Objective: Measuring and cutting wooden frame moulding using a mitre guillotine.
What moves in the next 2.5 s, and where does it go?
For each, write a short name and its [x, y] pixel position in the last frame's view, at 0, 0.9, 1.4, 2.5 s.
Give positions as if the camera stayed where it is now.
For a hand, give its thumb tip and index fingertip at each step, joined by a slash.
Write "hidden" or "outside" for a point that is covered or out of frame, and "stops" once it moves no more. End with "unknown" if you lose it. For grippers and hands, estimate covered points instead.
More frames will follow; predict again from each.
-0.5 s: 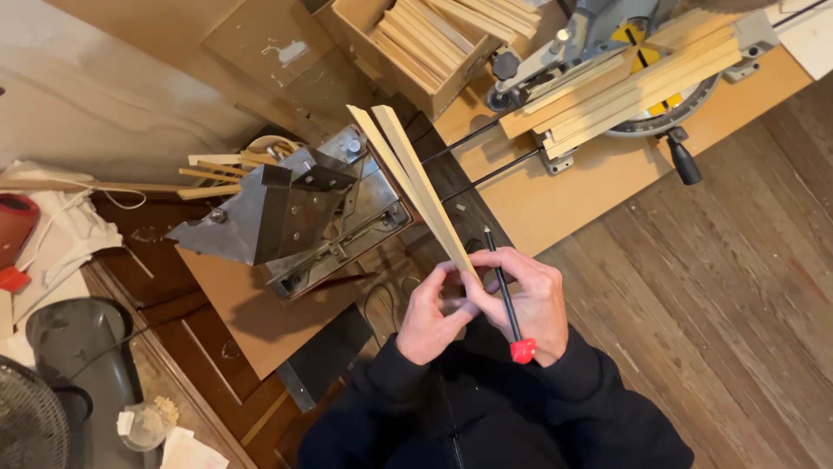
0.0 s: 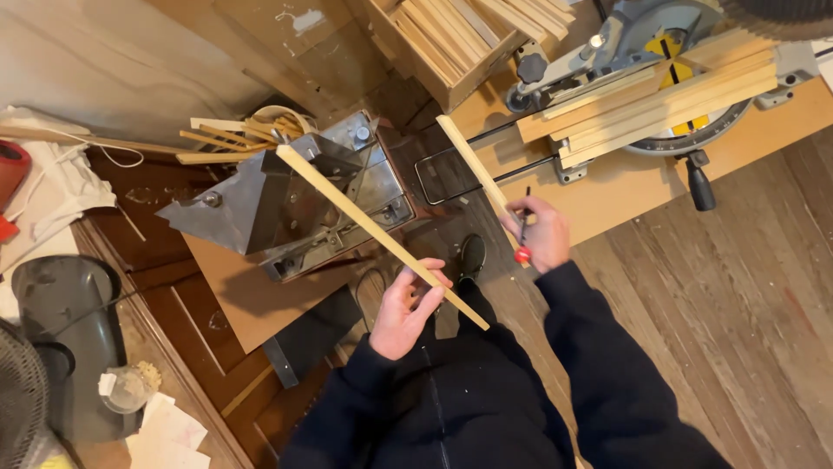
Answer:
pale wooden moulding strip: [383, 237] [312, 280] [281, 315] [246, 257]
black pencil with red topper: [525, 228] [573, 224] [567, 202] hidden
left hand: [442, 292]/[442, 265] [410, 304]/[408, 284] [369, 321]/[362, 303] [281, 261]/[278, 255]
right hand: [501, 217]/[513, 207] [575, 220]/[574, 212] [571, 215]/[571, 194] [394, 219]/[385, 209]

